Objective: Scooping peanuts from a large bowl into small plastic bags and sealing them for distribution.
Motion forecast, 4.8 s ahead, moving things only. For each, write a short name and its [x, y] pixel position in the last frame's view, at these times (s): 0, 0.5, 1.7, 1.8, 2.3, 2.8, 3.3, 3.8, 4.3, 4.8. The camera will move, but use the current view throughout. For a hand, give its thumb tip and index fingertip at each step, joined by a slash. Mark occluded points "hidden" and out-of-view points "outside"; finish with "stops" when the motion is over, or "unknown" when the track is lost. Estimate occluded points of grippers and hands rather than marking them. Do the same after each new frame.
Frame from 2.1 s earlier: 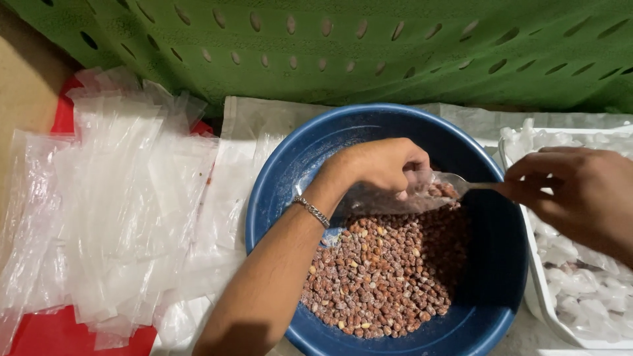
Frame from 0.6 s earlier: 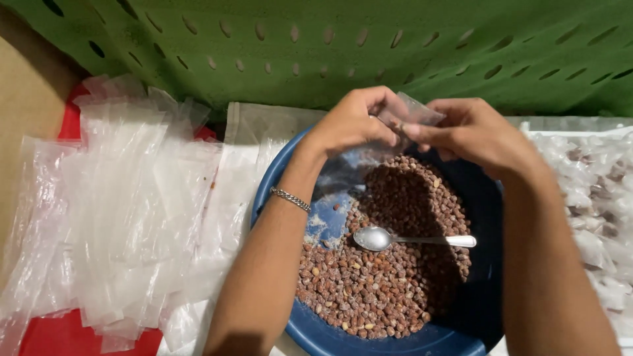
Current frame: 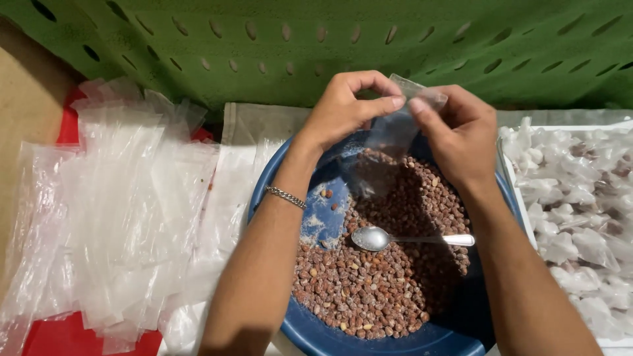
small clear plastic bag: [391, 133] [397, 121] [462, 79] [467, 77] [419, 95] [378, 120] [388, 120] [388, 119] [382, 124] [399, 114]
left hand: [403, 104]/[404, 93] [402, 109]/[399, 104] [405, 131]/[406, 124] [397, 123]/[399, 115] [373, 99]/[373, 86] [369, 115]/[376, 108] [388, 137]/[392, 109] [377, 112]/[388, 107] [372, 114]/[382, 114] [391, 105]/[384, 105]
right hand: [408, 101]/[409, 97] [413, 109]/[410, 107] [485, 75]/[481, 89] [494, 72]/[486, 86] [403, 119]/[426, 89] [398, 126]/[402, 130] [410, 123]/[407, 119] [402, 128]/[414, 108] [401, 137]/[386, 122] [429, 122]/[410, 114]

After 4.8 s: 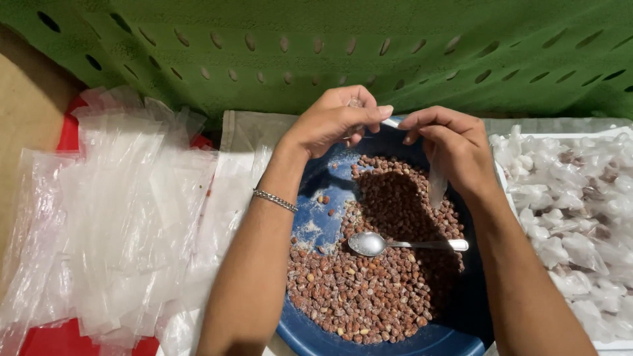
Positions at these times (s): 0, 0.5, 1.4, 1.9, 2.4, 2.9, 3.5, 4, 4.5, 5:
small clear plastic bag: [394, 123] [391, 129] [369, 124] [401, 144] [382, 174] [380, 139] [374, 130] [385, 131] [402, 135] [404, 144]
left hand: [385, 114]/[379, 114] [377, 124]/[380, 117] [376, 86]/[384, 112] [409, 131]/[412, 113] [387, 164]/[385, 165] [377, 141]/[373, 144] [382, 128]/[381, 123] [380, 139]/[388, 136] [390, 123]/[408, 118] [386, 131]/[398, 119]
right hand: [423, 131]/[405, 123] [440, 127]/[427, 93] [412, 122]/[412, 123] [403, 125]/[400, 134] [392, 149]/[398, 165] [386, 131]/[386, 151] [374, 156]/[370, 160] [381, 146]/[388, 138] [411, 125]/[414, 126] [403, 132]/[383, 133]

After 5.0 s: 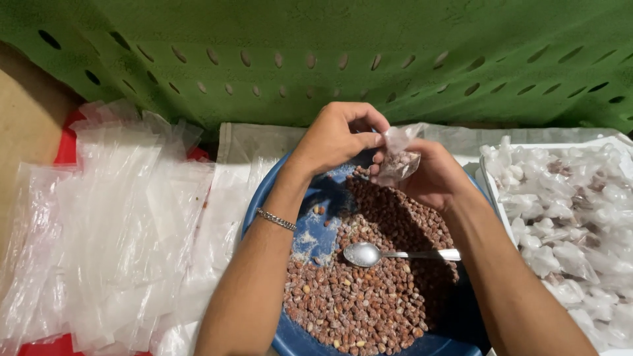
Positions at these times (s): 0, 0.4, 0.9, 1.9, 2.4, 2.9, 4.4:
small clear plastic bag: [398, 155] [400, 147] [397, 148] [379, 144] [474, 183] [580, 326] hidden
left hand: [380, 143]/[391, 131] [381, 127]/[384, 117] [368, 123]/[389, 117] [385, 127]/[379, 109] [413, 127]/[406, 119] [397, 132]/[397, 129] [273, 247]/[267, 197]
right hand: [397, 144]/[377, 144] [399, 141]/[388, 141] [394, 146]/[378, 134] [375, 147]/[388, 141] [504, 188]/[527, 173] [606, 332]/[615, 326] [355, 246]/[349, 245]

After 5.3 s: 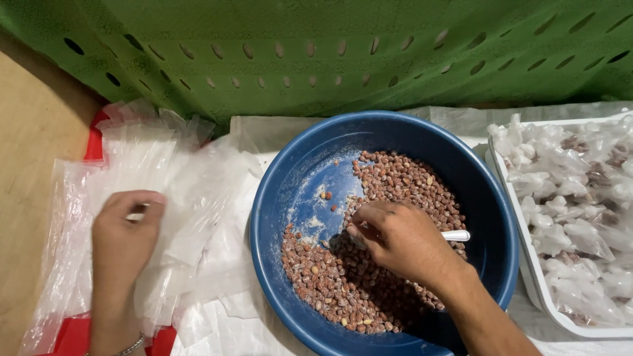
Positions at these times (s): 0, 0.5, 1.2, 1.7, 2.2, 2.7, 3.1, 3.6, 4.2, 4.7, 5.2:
metal spoon: [451, 235] [451, 235] [451, 235] [451, 235] [384, 234] [360, 291] [396, 194] [380, 164] [355, 176] [398, 221] [498, 225]
small clear plastic bag: [193, 193] [304, 176] [372, 232] [345, 179] [370, 154] [375, 132] [369, 121] [346, 142] [335, 167] [353, 172] [371, 206]
left hand: [157, 205]/[163, 201] [314, 225]/[324, 218] [338, 261]/[379, 249] [343, 136]/[360, 138] [368, 141]/[373, 145] [367, 124]/[364, 135] [360, 114]/[360, 118] [346, 107]/[347, 110] [349, 140]/[347, 143] [370, 159]/[372, 158] [391, 197]/[389, 195]
right hand: [351, 230]/[361, 236] [377, 186]/[338, 212] [363, 202]/[361, 227] [389, 222]/[379, 223] [413, 244]/[406, 226] [409, 295]/[372, 265] [428, 212]/[432, 202] [404, 166]/[404, 161] [366, 192]/[370, 187] [409, 223]/[417, 229] [512, 227]/[526, 243]

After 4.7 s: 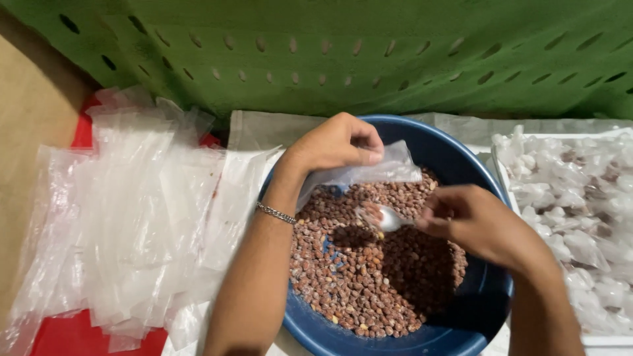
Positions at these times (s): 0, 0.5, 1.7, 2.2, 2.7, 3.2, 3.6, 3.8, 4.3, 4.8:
metal spoon: [405, 222] [502, 230] [482, 194] [396, 293] [396, 293] [396, 293] [396, 293] [396, 293] [375, 290] [448, 118]
small clear plastic bag: [361, 171] [378, 207] [370, 188] [363, 171] [366, 168] [366, 172] [367, 173] [371, 174] [371, 167] [373, 148]
left hand: [379, 159]/[380, 158] [399, 198]/[397, 196] [379, 186]/[411, 174] [388, 162]/[412, 132] [397, 160]/[415, 129] [399, 164]/[417, 133] [399, 165]/[419, 133] [400, 166]/[423, 134] [396, 155]/[416, 125] [401, 130]/[405, 95]
right hand: [416, 225]/[423, 231] [515, 233]/[528, 249] [508, 225]/[499, 220] [385, 316]/[414, 335] [242, 183]/[305, 237] [351, 201]/[373, 223] [419, 336]/outside [432, 314]/[457, 348] [402, 292]/[412, 298] [452, 147]/[459, 124]

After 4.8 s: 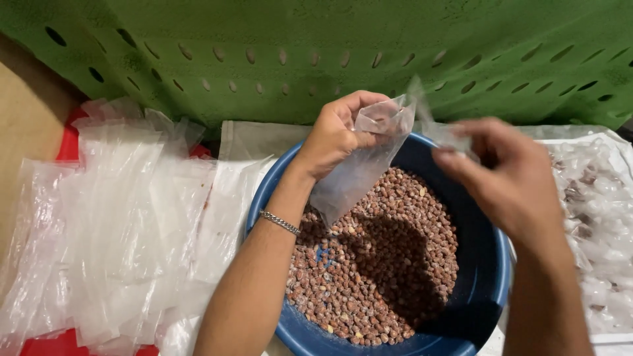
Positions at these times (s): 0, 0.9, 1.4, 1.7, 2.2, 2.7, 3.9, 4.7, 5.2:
metal spoon: [435, 129] [375, 203] [438, 180] [450, 133] [403, 236] [397, 238] stops
small clear plastic bag: [364, 158] [347, 164] [350, 176] [359, 181] [354, 166] [350, 168] [387, 158] [394, 122] [437, 104]
left hand: [390, 141]/[393, 106] [375, 146]/[379, 110] [374, 164]/[390, 138] [387, 175]/[395, 149] [369, 151]/[388, 117] [373, 149]/[387, 111] [391, 159]/[391, 151] [391, 121]/[387, 108] [398, 153]/[401, 137]
right hand: [440, 157]/[445, 134] [393, 202]/[395, 205] [448, 187]/[468, 194] [458, 139]/[485, 137] [418, 218]/[420, 218] [399, 117]/[400, 117] [419, 109]/[411, 115] [392, 118]/[398, 132] [435, 102]/[431, 106]

